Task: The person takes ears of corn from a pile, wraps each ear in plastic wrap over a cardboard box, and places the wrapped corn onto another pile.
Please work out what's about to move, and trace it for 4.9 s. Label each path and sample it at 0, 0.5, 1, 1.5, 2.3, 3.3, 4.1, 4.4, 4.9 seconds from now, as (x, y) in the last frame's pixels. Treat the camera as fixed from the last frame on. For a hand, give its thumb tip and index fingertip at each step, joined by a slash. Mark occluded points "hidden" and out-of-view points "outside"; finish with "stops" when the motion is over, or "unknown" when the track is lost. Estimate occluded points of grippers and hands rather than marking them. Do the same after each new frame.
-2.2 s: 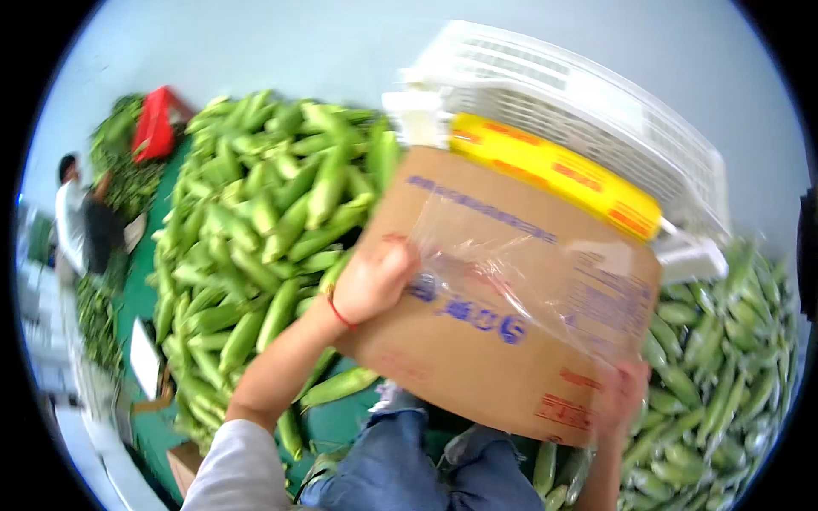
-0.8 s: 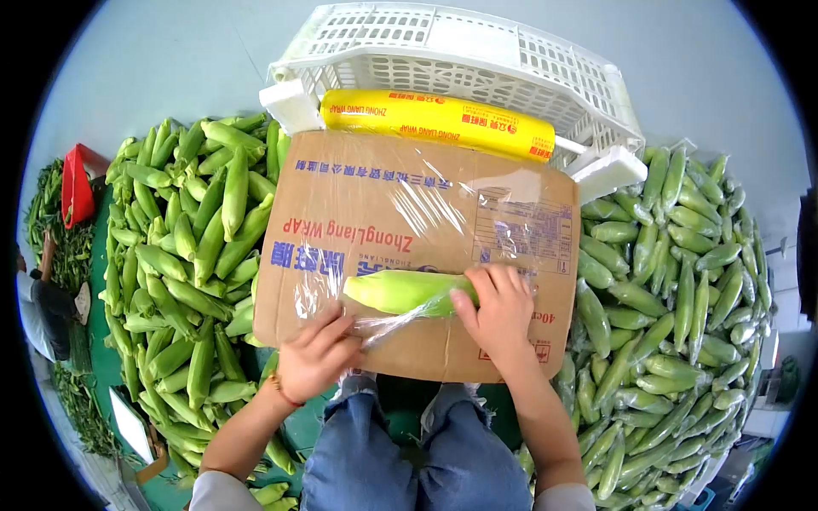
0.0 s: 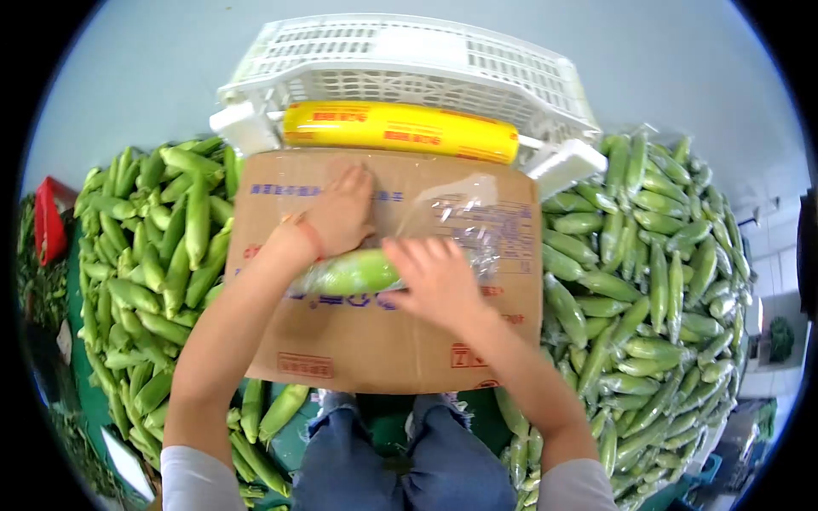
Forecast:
green ear of corn: (368, 271) (428, 367) (366, 338) (478, 342) hidden hidden hidden hidden hidden
green ear of corn: (182, 399) (182, 399) (182, 399) (182, 399) (182, 399) (372, 339) (374, 306) (381, 351) (381, 307)
yellow roll of plastic wrap: (401, 130) (401, 130) (401, 130) (401, 130) (384, 134) (379, 136) (379, 136) (392, 136) (405, 132)
left hand: (364, 228)/(364, 170) (357, 268)/(361, 240) (287, 272)/(311, 278) (471, 398)/(458, 330) (279, 264)/(280, 257) (369, 373)/(382, 331) (343, 285)/(346, 265) (374, 363)/(352, 299) (370, 292)/(358, 230)
right hand: (387, 298)/(394, 251) (441, 407)/(428, 380) (409, 380)/(422, 324) (479, 359)/(490, 286) (509, 302)/(511, 298) (489, 389)/(492, 384) (410, 291)/(431, 283) (398, 349)/(421, 323) (400, 335)/(403, 277)

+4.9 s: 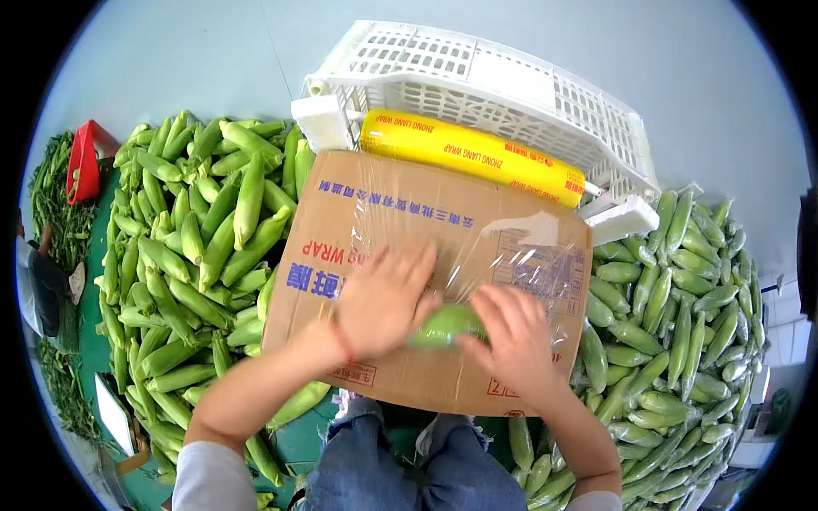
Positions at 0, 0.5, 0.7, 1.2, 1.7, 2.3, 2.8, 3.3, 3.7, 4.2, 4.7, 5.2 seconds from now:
green ear of corn: (441, 326) (412, 439) (481, 383) (428, 344) (534, 413) hidden hidden hidden hidden hidden hidden hidden
green ear of corn: hidden hidden hidden hidden hidden hidden hidden (170, 305) (435, 361) (418, 338) (416, 378) (407, 348)
yellow roll of plastic wrap: (473, 156) (473, 156) (473, 156) (473, 156) (473, 156) (473, 156) (452, 157) (458, 155) (458, 155) (458, 155) (466, 157) (468, 155)
left hand: (430, 309)/(431, 248) (441, 248)/(449, 198) (448, 310)/(453, 253) (365, 258)/(370, 258) (453, 434)/(466, 386) (383, 276)/(386, 243) (288, 395)/(287, 388) (174, 309)/(171, 316) (381, 377)/(409, 346) (331, 365)/(327, 344) (427, 393)/(415, 328) (423, 248)/(440, 195)
right hand: (452, 355)/(469, 301) (449, 451)/(452, 393) (485, 416)/(465, 384) (447, 407)/(456, 357) (636, 355)/(614, 326) (570, 329)/(585, 295) (526, 403)/(526, 391) (511, 414)/(512, 412) (515, 419)/(518, 416) (457, 341)/(478, 316) (443, 360)/(464, 345) (436, 372)/(440, 326)

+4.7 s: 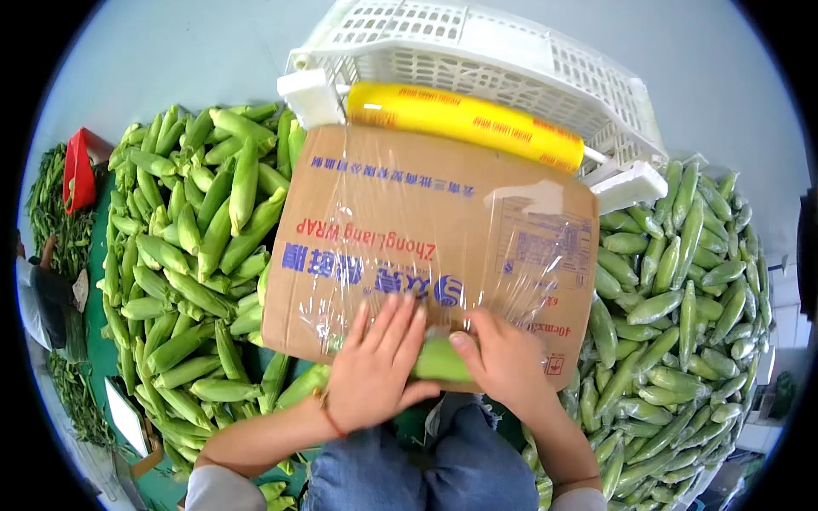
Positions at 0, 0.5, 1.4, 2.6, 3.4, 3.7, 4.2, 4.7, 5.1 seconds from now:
green ear of corn: (422, 356) (412, 325) (461, 353) hidden hidden hidden hidden hidden hidden
green ear of corn: (215, 240) (215, 240) (215, 240) (215, 240) (219, 227) (244, 240) (459, 307) (451, 299) (448, 299)
left hand: (435, 372)/(418, 302) (425, 219)/(439, 164) (348, 294)/(365, 292) (369, 216)/(370, 191) (225, 248)/(208, 227) (242, 297)/(220, 256) (421, 346)/(428, 293) (433, 278)/(425, 260) (426, 249)/(423, 182)
right hand: (450, 336)/(471, 319) (443, 349)/(445, 299) (524, 380)/(532, 328) (537, 272)/(542, 256) (539, 367)/(539, 368) (535, 367)/(534, 368) (482, 315)/(505, 285) (478, 288)/(494, 282) (447, 348)/(462, 295)

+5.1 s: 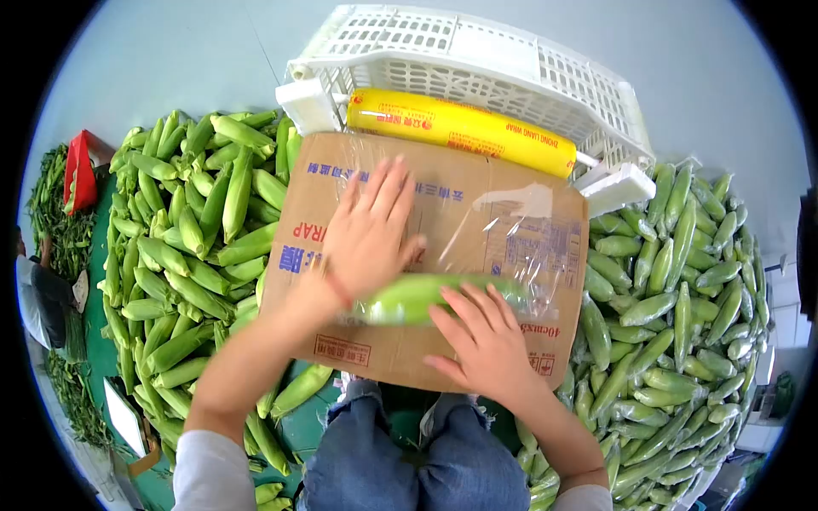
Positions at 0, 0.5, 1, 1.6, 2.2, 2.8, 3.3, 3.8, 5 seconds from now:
green ear of corn: (435, 299) (405, 414) (415, 347) (495, 388) (631, 269) hidden hidden hidden hidden
green ear of corn: hidden hidden hidden hidden hidden (167, 290) (204, 279) (460, 336) (435, 285)
left hand: (416, 251)/(412, 188) (419, 222)/(434, 174) (378, 266)/(392, 223) (425, 409)/(435, 359) (398, 283)/(406, 248) (286, 365)/(281, 361) (203, 285)/(211, 280) (387, 346)/(421, 322) (429, 254)/(418, 201)
right hand: (436, 347)/(449, 295) (445, 425)/(441, 373) (465, 335)/(381, 378) (578, 305)/(586, 287) (616, 286)/(635, 261) (522, 381)/(523, 382) (520, 383)/(520, 384) (526, 405)/(530, 401) (444, 337)/(454, 285)

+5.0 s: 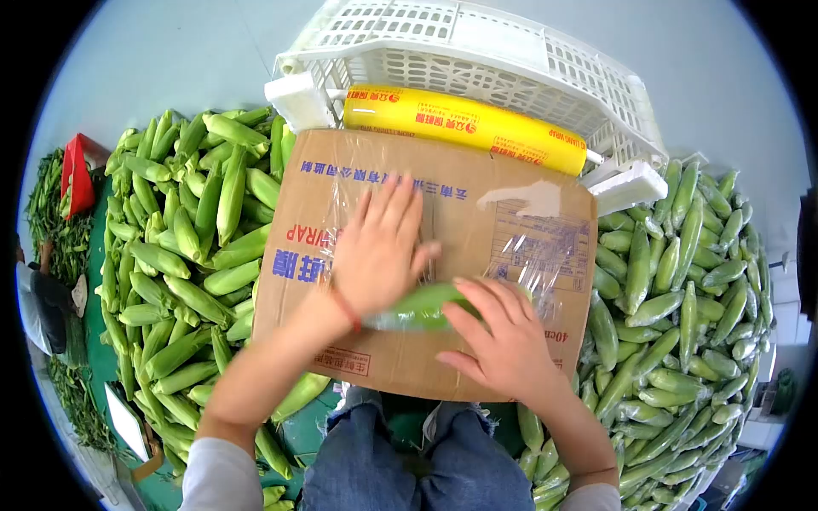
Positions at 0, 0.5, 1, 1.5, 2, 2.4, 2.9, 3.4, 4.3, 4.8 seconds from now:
green ear of corn: (437, 308) (381, 397) (360, 384) (463, 390) (635, 345) (650, 257) hidden hidden hidden hidden
green ear of corn: hidden hidden hidden hidden hidden hidden hidden (176, 301) (277, 297) (437, 331)
yellow roll of plastic wrap: (465, 128) (465, 128) (465, 128) (465, 128) (465, 128) (465, 128) (462, 129) (442, 123) (456, 127) (456, 127)
left hand: (431, 259)/(417, 202) (423, 236)/(434, 183) (419, 296)/(416, 211) (367, 341)/(392, 356) (498, 402)/(519, 328) (404, 360)/(419, 321) (308, 278)/(311, 269) (278, 348)/(275, 346) (264, 333)/(250, 292) (430, 364)/(451, 335)
right hand: (446, 349)/(458, 293) (447, 407)/(453, 357) (485, 356)/(405, 390) (549, 374)/(562, 319) (524, 362)/(534, 308) (632, 290)/(654, 261) (560, 325)/(559, 322) (514, 392)/(516, 390) (509, 402)/(510, 395) (477, 351)/(501, 315)

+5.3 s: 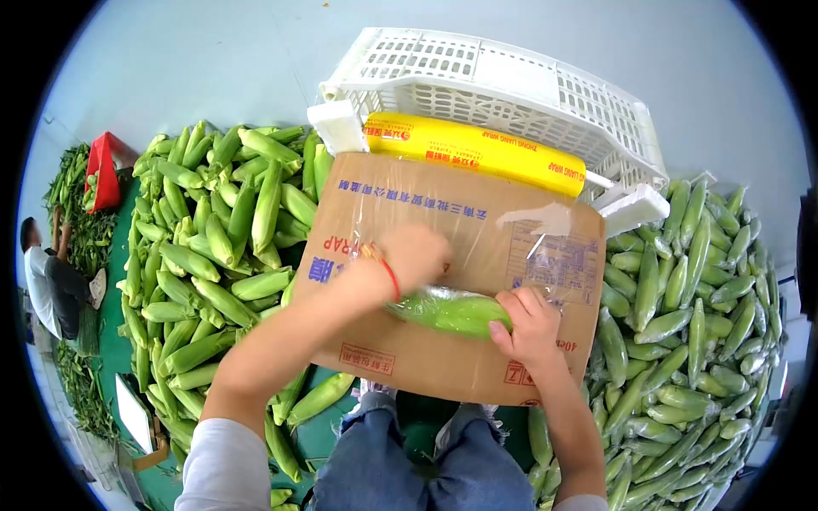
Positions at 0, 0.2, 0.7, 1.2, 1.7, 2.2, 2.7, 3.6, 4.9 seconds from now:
green ear of corn: (454, 313) (457, 358) (451, 330) (432, 281) (489, 379) (424, 358) (517, 385) hidden hidden
left hand: (435, 262)/(429, 259) (450, 362)/(446, 325) (449, 338)/(437, 312) (452, 248)/(466, 201) (466, 345)/(480, 290) (338, 275)/(375, 291) (433, 400)/(445, 377) (394, 266)/(400, 236) (322, 312)/(320, 270)
right hand: (485, 321)/(501, 302) (482, 347)/(496, 338) (462, 361)/(471, 316) (455, 313)/(459, 269) (493, 392)/(473, 385) (458, 402)/(459, 365) (558, 344)/(557, 323) (567, 313)/(565, 295) (537, 391)/(541, 391)

